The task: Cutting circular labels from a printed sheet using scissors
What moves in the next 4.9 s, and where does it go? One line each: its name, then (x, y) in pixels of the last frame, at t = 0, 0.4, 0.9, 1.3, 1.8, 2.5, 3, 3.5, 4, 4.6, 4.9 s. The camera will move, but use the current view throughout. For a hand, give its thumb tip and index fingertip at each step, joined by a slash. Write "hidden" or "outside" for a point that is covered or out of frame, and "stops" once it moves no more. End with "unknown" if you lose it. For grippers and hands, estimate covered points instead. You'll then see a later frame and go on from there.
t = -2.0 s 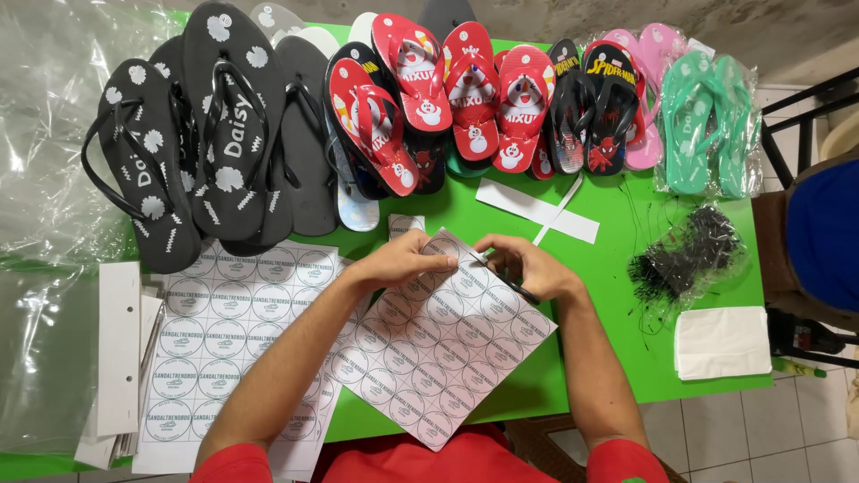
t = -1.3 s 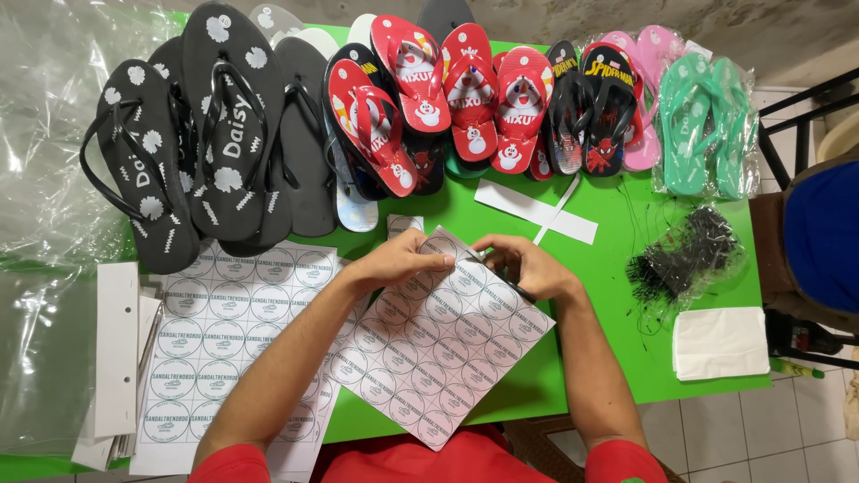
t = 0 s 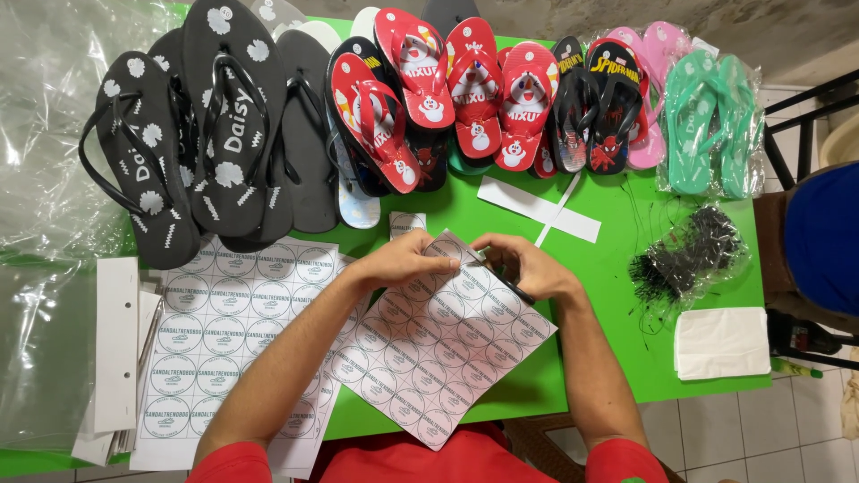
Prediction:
left hand: (452, 268)/(437, 285) (451, 266)/(434, 283) (452, 268)/(430, 284) (453, 272)/(423, 284) (454, 274)/(420, 283) (453, 273)/(419, 282) (458, 257)/(419, 271) stops

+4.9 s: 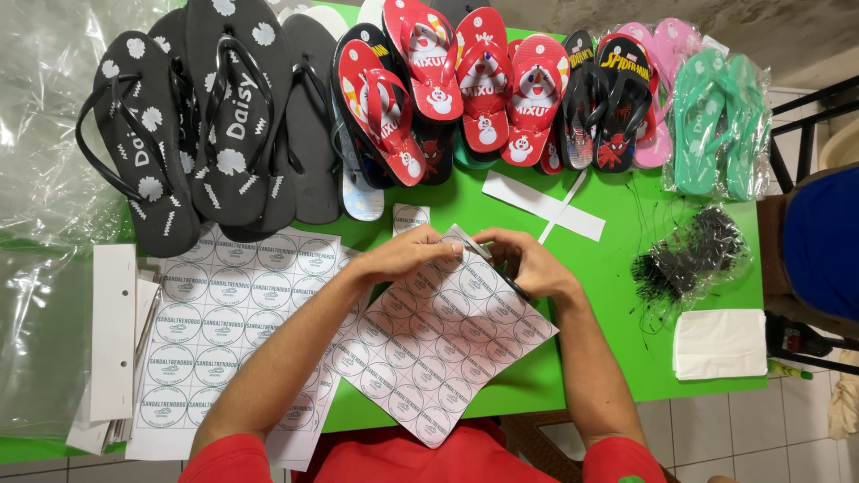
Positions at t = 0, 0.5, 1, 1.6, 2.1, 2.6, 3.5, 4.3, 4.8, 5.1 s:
left hand: (463, 250)/(425, 267) (466, 256)/(429, 269) (466, 255)/(428, 270) (464, 257)/(426, 270) (470, 255)/(432, 271) (465, 259)/(431, 275) (464, 257)/(429, 275) (467, 255)/(436, 276) (467, 250)/(447, 277) (461, 255)/(444, 283)

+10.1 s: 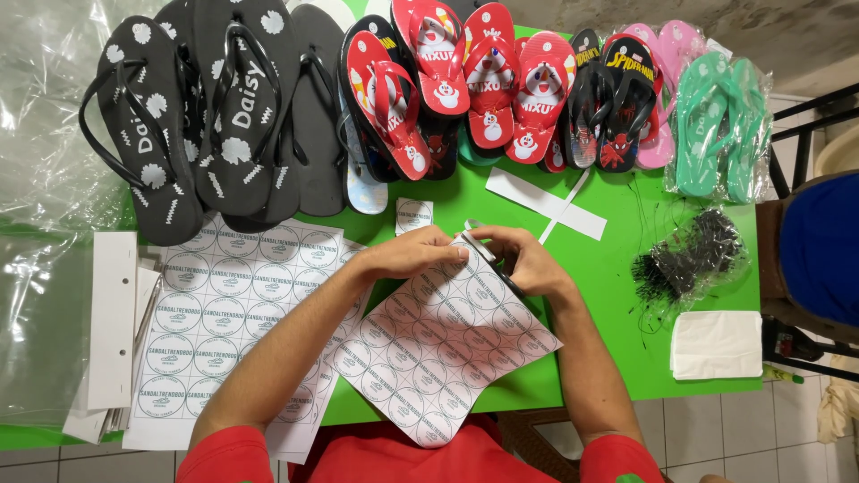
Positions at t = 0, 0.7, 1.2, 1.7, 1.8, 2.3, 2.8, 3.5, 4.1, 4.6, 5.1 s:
printed sheet of circular labels: (447, 341) (446, 342) (444, 339) (444, 339) (442, 339) (442, 339) (442, 339) (442, 340) (437, 342) (466, 297) (463, 187)
black-handled scissors: (490, 260) (490, 262) (489, 262) (496, 258) (503, 247) (521, 235) (522, 237) (555, 209) (507, 248) (576, 223) (592, 203)
thin white paper strip: hidden hidden hidden (493, 250) (501, 241) (511, 222) (505, 240) (533, 279) stops
left hand: (466, 254)/(448, 280) (465, 256)/(443, 280) (465, 256)/(441, 277) (464, 256)/(442, 278) (464, 255)/(445, 279) (465, 256)/(445, 280) (467, 255)/(446, 278) (472, 258)/(435, 276) (471, 258)/(435, 275) (422, 210)/(465, 263) (412, 213)/(452, 237)
right hand: (475, 291)/(460, 235) (478, 291)/(461, 237) (477, 287)/(461, 235) (484, 284)/(468, 232) (486, 273)/(478, 219) (501, 262)/(506, 202) (502, 266)/(504, 221) (531, 217)/(569, 163) (487, 283)/(486, 202) (551, 251)/(571, 176) (575, 192)/(613, 166)

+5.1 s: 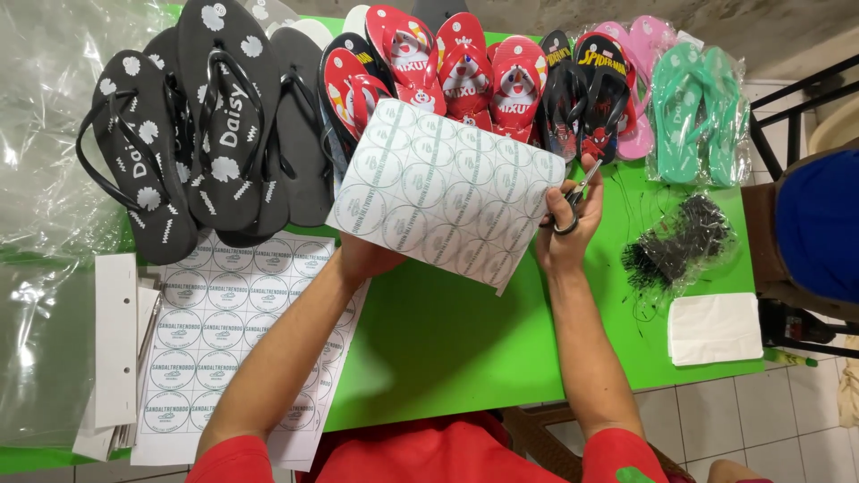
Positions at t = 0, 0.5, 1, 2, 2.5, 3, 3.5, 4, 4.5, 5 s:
printed sheet of circular labels: (447, 192) (450, 164) (440, 126) (404, 121) (397, 132) (393, 123) (392, 126) (390, 123) (382, 113) (375, 97)
black-handled scissors: (573, 199) (575, 204) (551, 203) (529, 204) (518, 209) (506, 217) (510, 215) (508, 214) (503, 217) (501, 195)
left hand: (398, 220)/(439, 240) (406, 235)/(446, 216) (436, 253)/(452, 210) (353, 220)/(428, 192) (458, 296)/(462, 223) (467, 226)/(465, 235) (480, 202)/(480, 213) (473, 209)/(470, 214) (464, 199)/(469, 213) (469, 164)/(476, 180)
right hand: (555, 189)/(591, 161) (553, 194)/(606, 170) (530, 191)/(564, 175) (503, 202)/(527, 175) (492, 212)/(510, 181) (476, 224)/(498, 185) (482, 220)/(506, 182) (481, 221)/(505, 181) (475, 229)/(499, 185) (479, 205)/(481, 169)

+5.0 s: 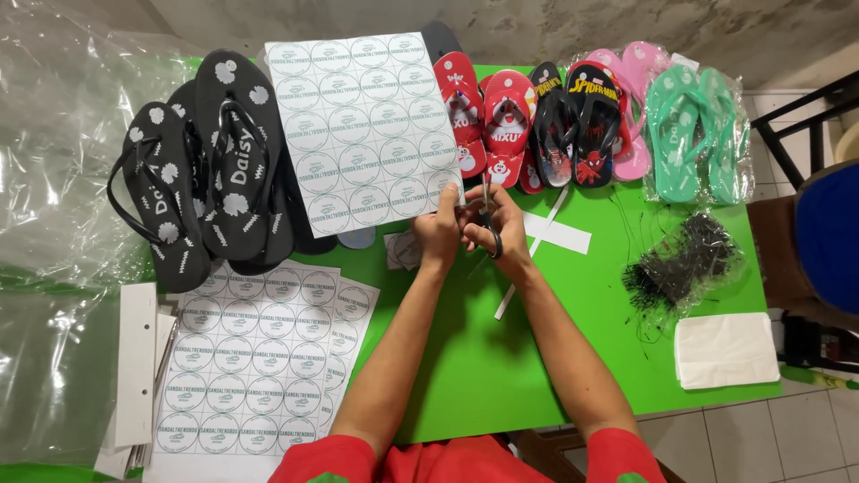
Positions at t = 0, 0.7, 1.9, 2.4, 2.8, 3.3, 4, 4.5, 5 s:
printed sheet of circular labels: (365, 133) (376, 148) (373, 131) (376, 135) (373, 137) (373, 139) (371, 142) (372, 136) (374, 135)
left hand: (457, 190)/(464, 204) (469, 195)/(478, 220) (474, 199)/(478, 225) (477, 198)/(478, 221) (476, 204)/(480, 225) (477, 207)/(480, 228) (477, 210)/(481, 229) (479, 202)/(479, 216) (483, 201)/(476, 201)
right hand: (464, 230)/(468, 194) (471, 254)/(472, 230) (472, 238)/(476, 220) (472, 241)/(478, 225) stops

